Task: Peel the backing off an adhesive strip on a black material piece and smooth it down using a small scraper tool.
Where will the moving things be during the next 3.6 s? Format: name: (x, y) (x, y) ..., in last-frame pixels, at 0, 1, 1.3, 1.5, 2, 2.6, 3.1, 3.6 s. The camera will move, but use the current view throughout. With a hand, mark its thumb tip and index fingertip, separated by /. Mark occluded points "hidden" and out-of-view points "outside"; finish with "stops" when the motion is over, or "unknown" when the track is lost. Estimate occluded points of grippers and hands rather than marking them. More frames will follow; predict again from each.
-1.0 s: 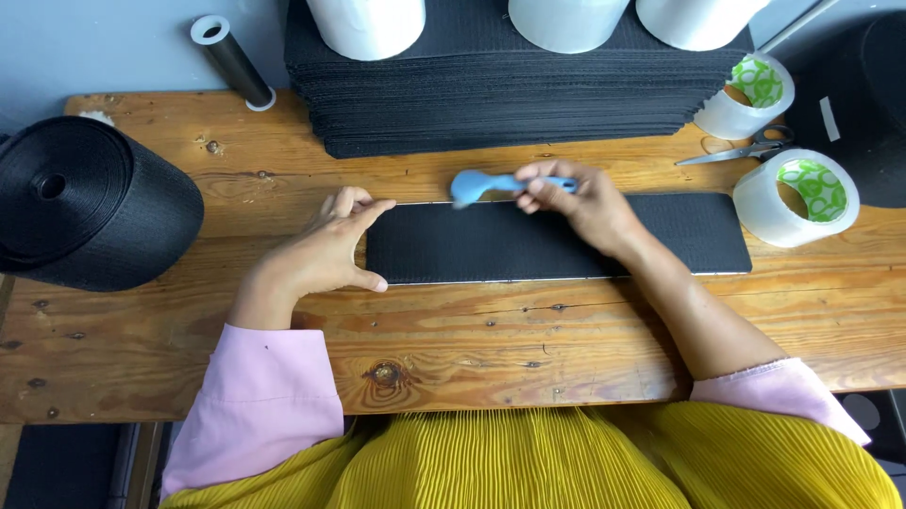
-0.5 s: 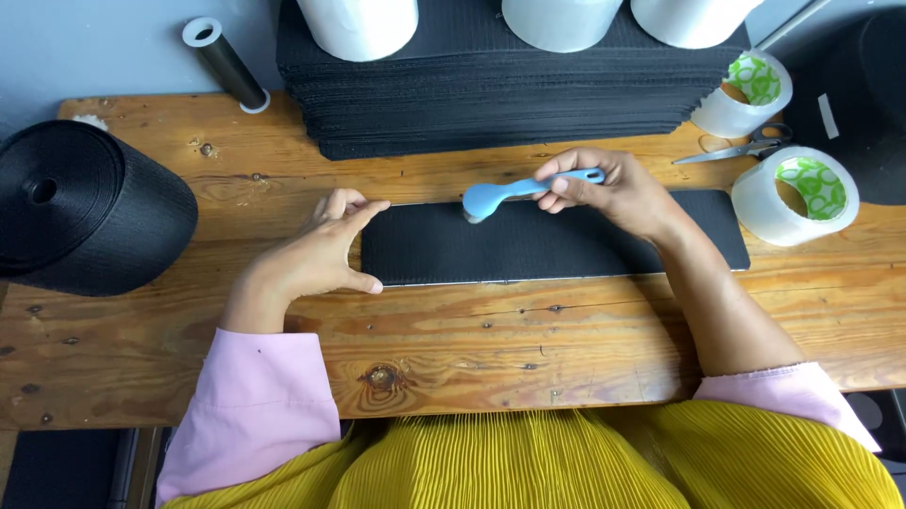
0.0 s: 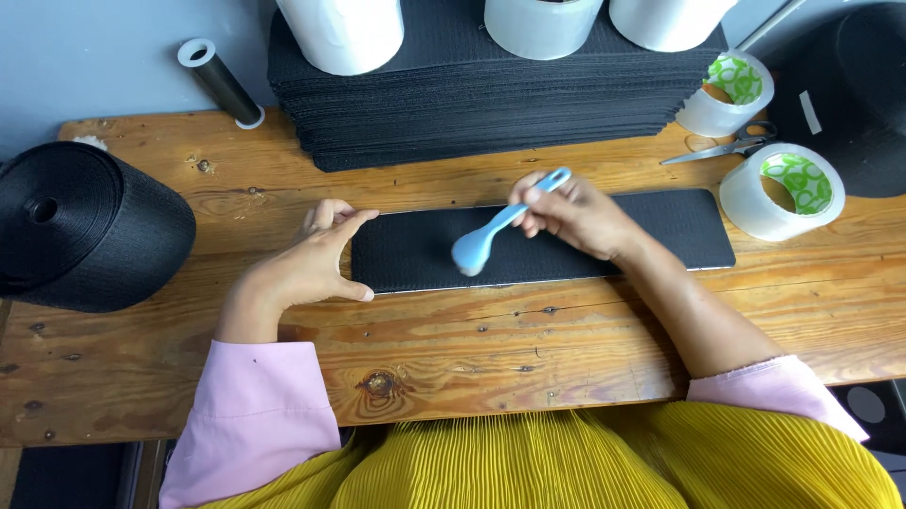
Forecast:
light blue plastic scraper tool: (505, 219) (502, 195) (503, 195) (494, 234) (501, 231) (516, 189) (510, 206) (529, 192)
long black material strip: (542, 243) (525, 245) (529, 242) (528, 242) (525, 246) (520, 244) (504, 244) (495, 243)
left hand: (374, 302)/(370, 218) (363, 304)/(361, 209) (420, 294)/(410, 210) (413, 293)/(408, 214) (407, 296)/(404, 214) (411, 295)/(402, 215) (409, 297)/(396, 205) (423, 299)/(408, 212)
right hand: (524, 194)/(512, 197) (518, 185)/(510, 183) (520, 185)/(512, 185) (509, 217)/(499, 214) (514, 217)/(503, 213) (534, 178)/(522, 175) (527, 194)/(515, 192) (546, 173)/(536, 174)

